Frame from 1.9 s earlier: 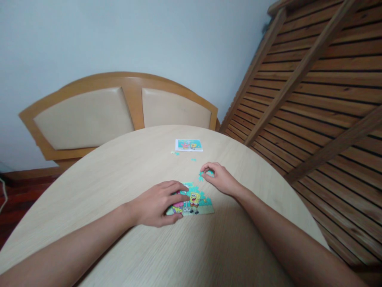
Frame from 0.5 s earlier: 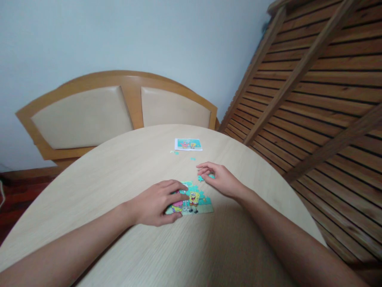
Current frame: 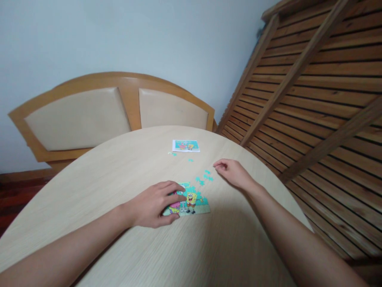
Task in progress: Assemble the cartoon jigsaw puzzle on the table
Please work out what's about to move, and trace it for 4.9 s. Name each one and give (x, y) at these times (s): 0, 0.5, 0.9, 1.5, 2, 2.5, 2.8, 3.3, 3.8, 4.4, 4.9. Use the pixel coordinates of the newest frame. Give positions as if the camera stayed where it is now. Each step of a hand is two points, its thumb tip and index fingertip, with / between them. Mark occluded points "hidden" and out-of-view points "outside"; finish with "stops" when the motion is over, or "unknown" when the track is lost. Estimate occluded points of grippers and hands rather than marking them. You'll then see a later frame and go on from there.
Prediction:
white and turquoise puzzle piece: (169, 153) (169, 153) (169, 153) (169, 153) (169, 153) (169, 153) (169, 153) (169, 153) (169, 153) (169, 153) (175, 161)
turquoise puzzle piece: (198, 179) (198, 179) (198, 179) (192, 182) (191, 184) (191, 184) (191, 184) hidden hidden hidden hidden
left hand: (177, 217)/(188, 202) (177, 217)/(189, 202) (177, 218)/(188, 202) (177, 218)/(188, 202) (177, 218)/(188, 202) (178, 217)/(189, 201) (178, 217)/(189, 202) (177, 216)/(188, 201) (177, 215)/(186, 201) (178, 215)/(186, 201) (170, 196)/(182, 196)
right hand: (216, 168)/(213, 168) (207, 179)/(205, 176) (204, 178)/(201, 175) (194, 182)/(190, 181) (192, 183)/(190, 184) (201, 174)/(198, 175) (199, 180)/(198, 177) (199, 181)/(198, 179) (201, 178)/(200, 177) (180, 163)/(175, 160) (180, 166)/(176, 165)

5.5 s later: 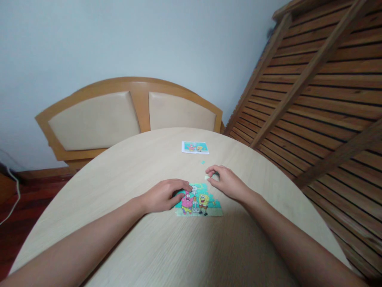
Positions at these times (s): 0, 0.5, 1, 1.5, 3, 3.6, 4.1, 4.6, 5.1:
cartoon jigsaw puzzle: (199, 201) (199, 201) (195, 193) (195, 181) (192, 184) stops
white and turquoise puzzle piece: (207, 177) (193, 189) (181, 180) hidden hidden hidden hidden hidden hidden
turquoise puzzle piece: (204, 163) (204, 163) (204, 163) (204, 163) (204, 163) (206, 170) (203, 174) stops
left hand: (184, 195)/(192, 192) (190, 191)/(192, 189) (179, 180)/(184, 180) (178, 186)/(180, 188) (181, 200)/(192, 189) (183, 199)/(188, 191) (184, 204)/(192, 194) (183, 205)/(192, 194) (184, 208)/(195, 194)
right hand: (209, 178)/(206, 174) (196, 190)/(191, 179) (191, 196)/(188, 189) (194, 183)/(189, 179) (199, 176)/(192, 175) (207, 170)/(204, 171) (203, 175)/(202, 173) (205, 173)/(200, 175) (202, 175)/(204, 173)

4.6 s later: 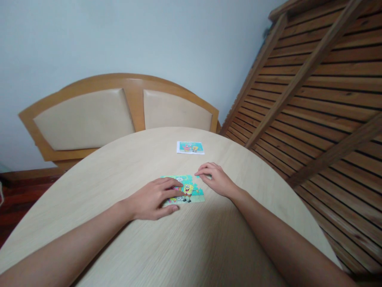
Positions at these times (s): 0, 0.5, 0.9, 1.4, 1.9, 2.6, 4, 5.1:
left hand: (177, 209)/(186, 197) (177, 212)/(189, 197) (177, 211)/(189, 196) (177, 211)/(191, 196) (177, 211)/(189, 196) (177, 210)/(190, 195) (180, 215)/(193, 198) (181, 219)/(195, 203)
right hand: (200, 175)/(195, 176) (197, 176)/(199, 175) (196, 179)/(195, 175) (195, 180)/(193, 177) (210, 167)/(208, 167) (210, 175)/(207, 174) (217, 184)/(216, 181) (205, 179)/(203, 179)

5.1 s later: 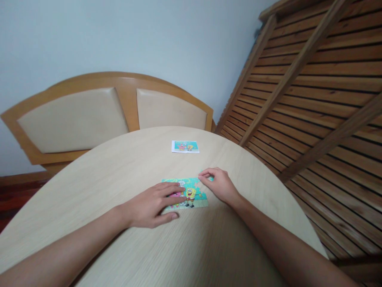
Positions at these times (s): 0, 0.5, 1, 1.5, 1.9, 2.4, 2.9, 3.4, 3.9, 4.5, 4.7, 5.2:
turquoise puzzle piece: (199, 178) (199, 178) (209, 172) (209, 172) (208, 173) (207, 176) (200, 182) (201, 180) (200, 183) hidden hidden hidden
right hand: (200, 177)/(199, 177) (200, 177)/(199, 178) (211, 172)/(208, 171) (210, 172)/(209, 171) (210, 174)/(207, 171) (207, 174)/(207, 174) (200, 181)/(201, 181) (203, 180)/(200, 180) (202, 186)/(200, 183) (216, 174)/(215, 176) (215, 179)/(215, 179) (217, 176)/(216, 175)

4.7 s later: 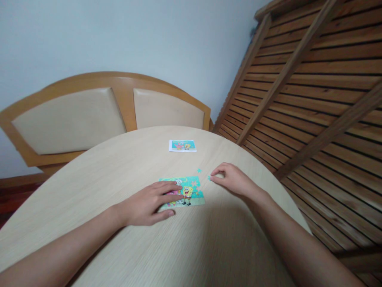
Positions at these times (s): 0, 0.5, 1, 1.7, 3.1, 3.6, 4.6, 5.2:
turquoise puzzle piece: (210, 179) (210, 179) (210, 179) (210, 179) (194, 181) (195, 180) (195, 182) (196, 183)
right hand: (212, 177)/(212, 177) (214, 174)/(213, 173) (214, 175)/(215, 174) (216, 176)/(214, 172) (194, 181)/(194, 182) (195, 181)/(193, 181) (199, 185)/(194, 185) (199, 185)/(194, 187)

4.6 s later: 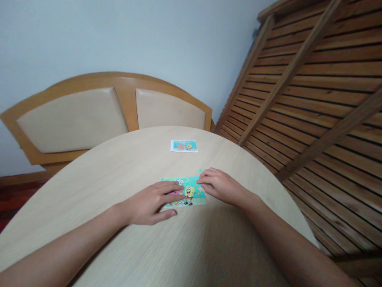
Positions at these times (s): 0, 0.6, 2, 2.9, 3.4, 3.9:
turquoise puzzle piece: hidden hidden (208, 177) (200, 186) stops
right hand: (201, 186)/(195, 186) (201, 185)/(196, 188) (208, 180)/(205, 178) (198, 187)/(200, 187) (202, 179)/(199, 179) (205, 176)/(202, 176)

